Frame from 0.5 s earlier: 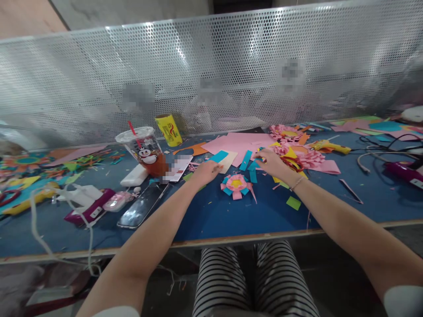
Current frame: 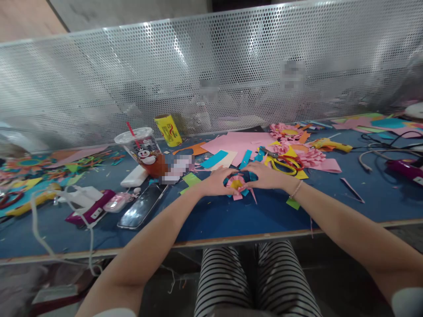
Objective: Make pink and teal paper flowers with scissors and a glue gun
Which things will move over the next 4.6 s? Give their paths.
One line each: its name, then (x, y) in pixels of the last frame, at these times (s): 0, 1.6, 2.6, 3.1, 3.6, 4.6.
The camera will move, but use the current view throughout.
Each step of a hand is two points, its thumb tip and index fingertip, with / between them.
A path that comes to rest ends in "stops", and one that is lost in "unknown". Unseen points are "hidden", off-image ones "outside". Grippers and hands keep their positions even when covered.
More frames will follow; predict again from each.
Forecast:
left hand: (239, 195)/(240, 174) (222, 172)/(219, 167) (231, 161)/(228, 162) (233, 169)/(231, 168) (233, 171)/(233, 170) (237, 174)/(234, 171)
right hand: (244, 186)/(241, 174) (269, 151)/(268, 153) (229, 173)/(227, 155) (231, 170)/(224, 162) (234, 169)/(229, 168) (234, 168)/(229, 169)

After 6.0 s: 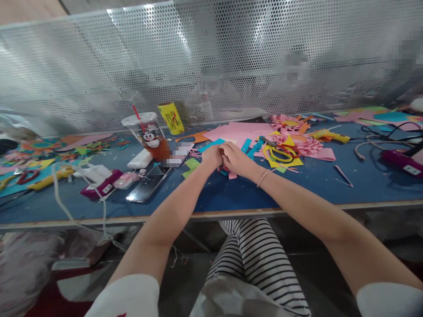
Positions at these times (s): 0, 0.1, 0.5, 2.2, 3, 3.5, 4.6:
pink and teal paper flower: (230, 173) (230, 173) (230, 173) (230, 173) (230, 173) (234, 175) (225, 137)
right hand: (224, 157)/(216, 153) (224, 157)/(216, 155) (240, 156)/(232, 153) (235, 149)/(237, 140) (238, 141)/(241, 140) (244, 140)/(245, 139) (235, 145)/(238, 143)

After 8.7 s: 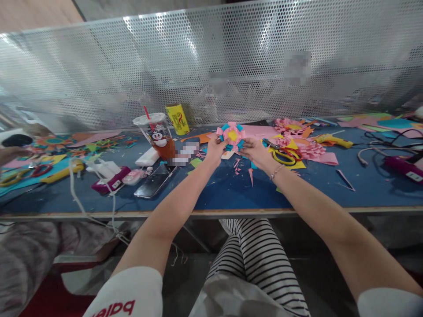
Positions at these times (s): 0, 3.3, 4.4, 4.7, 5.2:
teal paper strip: (241, 144) (249, 151) (252, 155) stops
yellow hot glue gun: (332, 141) (315, 114) (281, 131) stops
left hand: (232, 138)/(227, 137) (249, 155)/(247, 154) (254, 160)/(252, 156) stops
right hand: (240, 151)/(242, 141) (309, 127)/(318, 118) (280, 142)/(286, 134) (281, 142)/(287, 136) (280, 142)/(288, 132)

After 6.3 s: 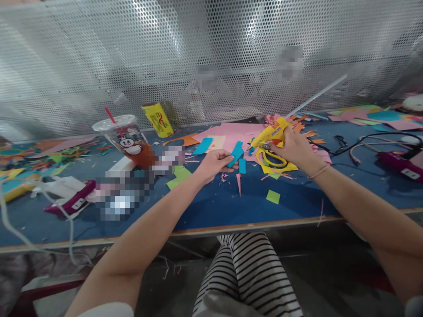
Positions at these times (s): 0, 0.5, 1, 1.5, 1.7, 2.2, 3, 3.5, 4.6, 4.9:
teal paper strip: (236, 156) (236, 155) (238, 155) (238, 154) (238, 154) (238, 153) (227, 146) hidden (236, 143) (241, 138)
yellow hot glue gun: (271, 132) (272, 132) (273, 130) (270, 131) (271, 131) (271, 131) (327, 128) (337, 142) stops
left hand: (236, 158)/(234, 160) (235, 155)/(234, 159) (237, 157)/(235, 160) (238, 159)/(235, 161) (237, 158)/(235, 162) (237, 158)/(235, 161) (230, 149)/(227, 152) unknown
right hand: (268, 143)/(278, 131) (269, 142)/(277, 127) (268, 142)/(279, 124) (269, 142)/(274, 130) (270, 142)/(275, 132) (271, 142)/(275, 132) (323, 135)/(329, 135) (256, 137)/(258, 137) (237, 148)/(241, 150) (241, 143)/(243, 144)

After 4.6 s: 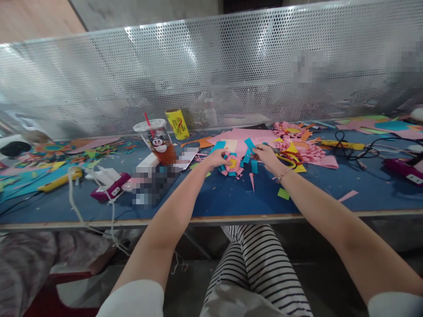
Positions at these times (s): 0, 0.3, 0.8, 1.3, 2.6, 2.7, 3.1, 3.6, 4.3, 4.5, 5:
pink and teal paper flower: hidden (230, 147) (235, 143) (237, 142) stops
teal paper strip: (249, 144) (254, 141) (249, 148) (247, 151) (246, 153) (245, 153) (245, 153) (244, 152) (245, 150) stops
right hand: (250, 150)/(253, 151) (254, 144)/(256, 146) (247, 151)/(249, 149) (240, 156)/(242, 154) (243, 159)/(243, 152) (244, 159)/(243, 152) (242, 159)/(246, 152) (243, 159)/(247, 152) (244, 157)/(246, 149) (245, 156)/(246, 149) (242, 152)/(243, 147)

